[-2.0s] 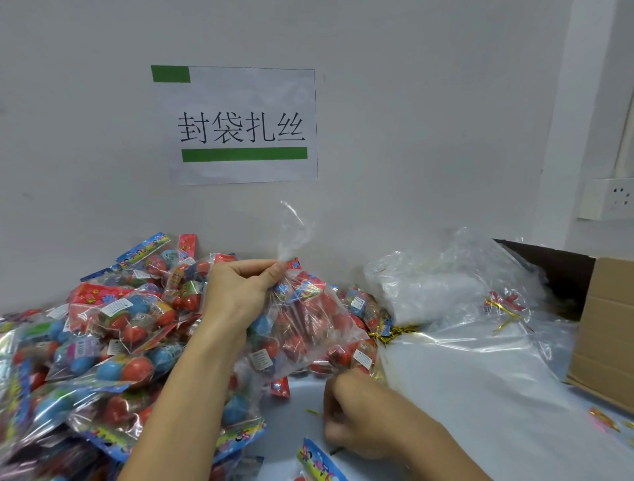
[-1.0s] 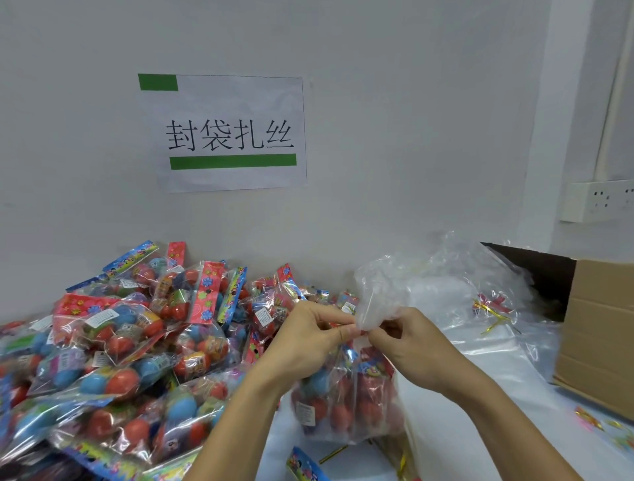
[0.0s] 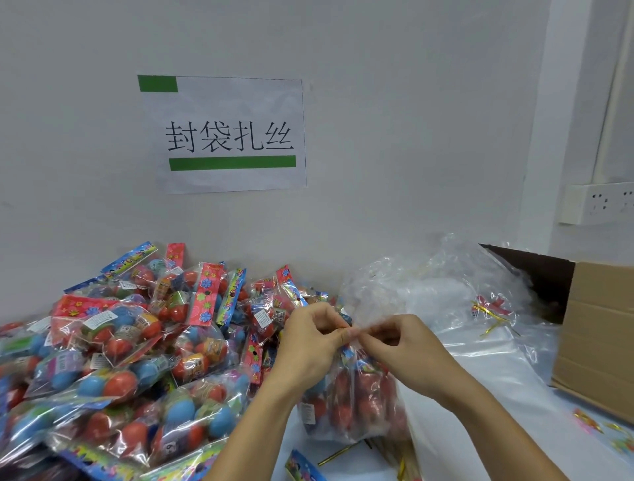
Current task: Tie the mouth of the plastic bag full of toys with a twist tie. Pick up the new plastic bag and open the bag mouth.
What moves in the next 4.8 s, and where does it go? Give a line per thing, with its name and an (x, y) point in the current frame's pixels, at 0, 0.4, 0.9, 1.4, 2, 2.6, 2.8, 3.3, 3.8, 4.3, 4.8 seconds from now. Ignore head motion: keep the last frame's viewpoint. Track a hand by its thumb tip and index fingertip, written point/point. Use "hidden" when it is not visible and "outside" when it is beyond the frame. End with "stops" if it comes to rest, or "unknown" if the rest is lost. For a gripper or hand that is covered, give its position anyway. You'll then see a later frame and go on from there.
clear plastic bag full of toys: (352, 392) (359, 388) (355, 389) (354, 389) (355, 391) (350, 390) (350, 389) (354, 389) (354, 392) (354, 367) (457, 308)
gold twist tie: (357, 332) (356, 333) (357, 330) (360, 327) (357, 327) (366, 334) (358, 329) (354, 325) (402, 305) (452, 283) (505, 261)
left hand: (357, 329)/(348, 333) (356, 330)/(360, 334) (351, 330)/(356, 327) (351, 328)/(361, 320) (346, 330)/(360, 326) (339, 330)/(356, 323) (343, 331)/(361, 319) (353, 334)/(346, 321) (357, 328)/(342, 311) (354, 309)/(341, 292) (341, 283)/(336, 270)
right hand: (356, 332)/(348, 342) (362, 331)/(348, 337) (361, 327)/(347, 331) (355, 333)/(345, 330) (359, 326)/(352, 327) (358, 335)/(338, 315) (353, 330)/(339, 324) (357, 325)/(344, 323) (365, 322)/(352, 332) (345, 332)/(333, 325) (478, 269)/(477, 282)

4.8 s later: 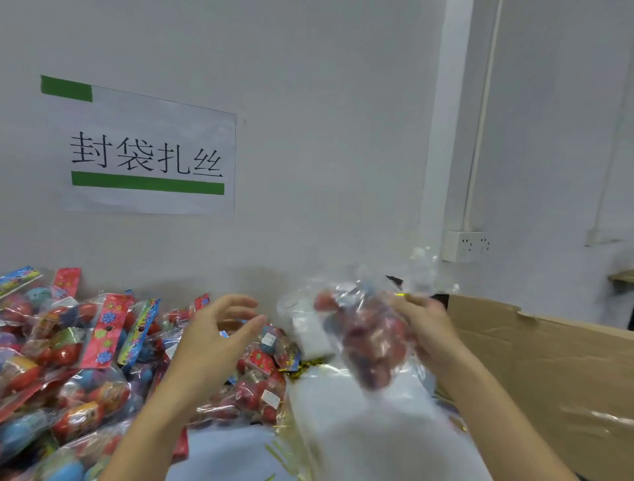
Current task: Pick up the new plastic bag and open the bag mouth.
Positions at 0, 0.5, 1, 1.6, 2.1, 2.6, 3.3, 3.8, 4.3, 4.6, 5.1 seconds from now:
clear plastic bag: hidden (373, 430) (366, 427) (248, 351) (246, 351) (221, 336) (209, 327) (273, 343) (261, 358) (242, 340) (95, 285)
left hand: (264, 316)/(260, 303) (258, 314)/(265, 307) (270, 335)/(279, 333) (236, 301)/(240, 312) (223, 313)/(234, 319) (152, 291)/(165, 292) (117, 308)/(128, 306) (307, 352)/(293, 327) (221, 328)/(230, 315) (173, 297)/(202, 285) (41, 276)/(3, 211)
right hand: (381, 301)/(380, 312) (398, 329)/(395, 322) (334, 388)/(329, 393) (262, 354)/(245, 369) (269, 296)/(270, 299) (250, 370)/(239, 330) (270, 349)/(286, 359) (259, 297)/(287, 318) (315, 327)/(300, 325) (300, 294)/(287, 286) (247, 350)/(255, 333)

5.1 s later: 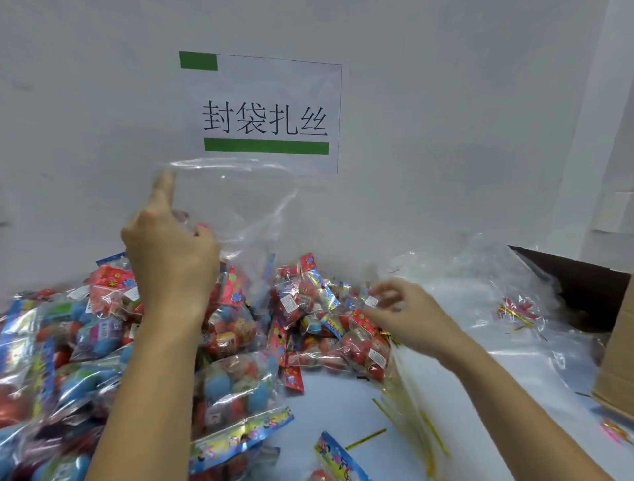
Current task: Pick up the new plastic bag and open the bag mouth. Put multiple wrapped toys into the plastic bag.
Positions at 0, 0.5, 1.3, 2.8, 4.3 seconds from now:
clear plastic bag: (238, 228) (259, 246) (255, 244) (266, 253) (407, 350)
bunch of wrapped toy egg packs: (365, 351) (360, 319) (355, 310) (378, 326) (444, 278)
left hand: (196, 221)/(169, 164) (217, 237)/(203, 177) (212, 240)/(204, 183) (221, 242)/(221, 195) (399, 345)/(396, 312)
right hand: (358, 307)/(364, 292) (353, 308)/(356, 311) (364, 305)/(357, 278) (398, 328)/(385, 287) (426, 264)/(456, 258)

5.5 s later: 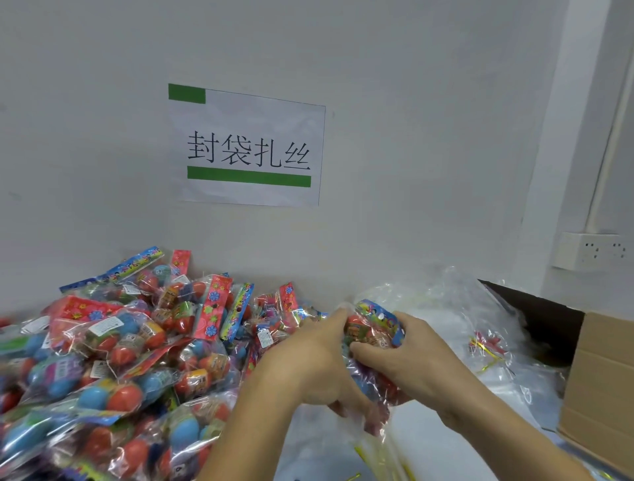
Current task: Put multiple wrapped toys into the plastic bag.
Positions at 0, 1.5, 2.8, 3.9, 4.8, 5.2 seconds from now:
clear plastic bag: (371, 412) (364, 397) (357, 383) (345, 364) (353, 409) (367, 415)
bunch of wrapped toy egg packs: (371, 352) (345, 313) (346, 364) (348, 389) (348, 420) (363, 418)
left hand: (378, 423)/(365, 311) (363, 303)/(358, 292) (351, 350)/(325, 296) (285, 298)/(308, 251) (365, 352)/(380, 305) (350, 337)/(363, 305)
right hand: (353, 353)/(362, 341) (362, 331)/(368, 336) (388, 314)/(381, 320) (395, 296)/(383, 282) (356, 402)/(337, 382) (367, 388)/(347, 371)

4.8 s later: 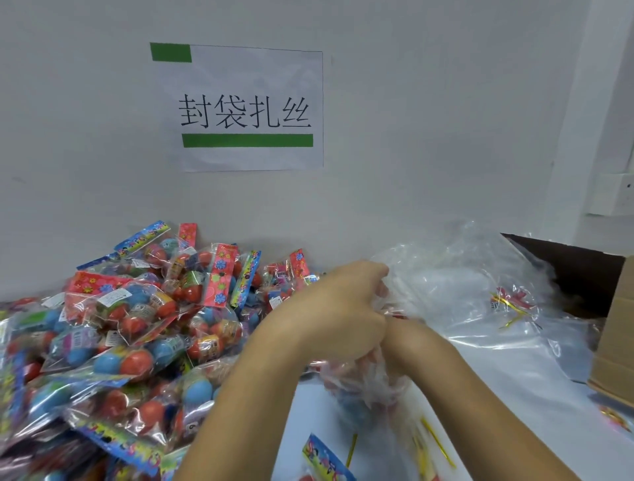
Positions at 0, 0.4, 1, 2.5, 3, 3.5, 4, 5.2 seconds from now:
clear plastic bag: (367, 367) (380, 372) (385, 373) (307, 353) (306, 349) (304, 349) (344, 345) (356, 368)
bunch of wrapped toy egg packs: (362, 377) (376, 374) (385, 393) (318, 390) (318, 389) (320, 389) (348, 394) (355, 397)
wrapped toy egg packs with blue headers: hidden hidden hidden (374, 298) (355, 274) (364, 293) (380, 185) (367, 256)
left hand: (375, 308)/(390, 260) (358, 294)/(371, 262) (338, 295)/(354, 274) (220, 267)/(249, 235) (214, 273)/(248, 239) (220, 270)/(251, 238) (284, 257)/(305, 239) (345, 297)/(338, 227)
right hand: (370, 360)/(351, 342) (380, 346)/(360, 331) (375, 322)/(368, 335) (377, 290)/(374, 284) (361, 265)/(353, 269) (322, 288)/(321, 292) (407, 145)/(406, 152) (407, 221)/(399, 216)

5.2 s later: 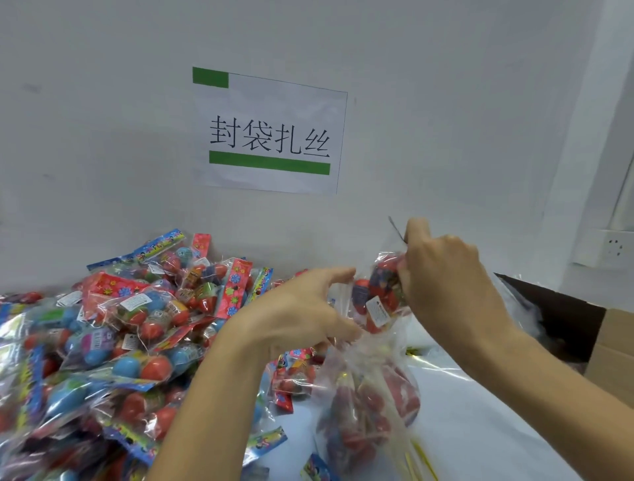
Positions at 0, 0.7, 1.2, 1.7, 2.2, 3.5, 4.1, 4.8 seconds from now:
clear plastic bag: (367, 392) (355, 397) (355, 399) (345, 391) (347, 386) (346, 374) (360, 349) (354, 368)
bunch of wrapped toy egg packs: (365, 419) (355, 421) (358, 424) (352, 416) (354, 416) (340, 409) (356, 387) (348, 399)
wrapped toy egg packs with blue headers: (381, 288) (362, 311) (353, 306) (329, 300) (328, 307) (339, 354) (353, 334) (359, 355)
left hand: (361, 324)/(356, 258) (358, 326)/(362, 257) (378, 342)/(359, 278) (339, 319)/(346, 286) (333, 330)/(337, 315) (296, 282)/(339, 254) (292, 272)/(321, 265) (327, 275)/(315, 285)
right hand: (419, 259)/(415, 256) (376, 294)/(383, 306) (356, 284)/(353, 296) (368, 331)/(374, 344) (398, 291)/(395, 305) (400, 271)/(391, 282) (420, 264)/(406, 271) (402, 267)/(386, 259)

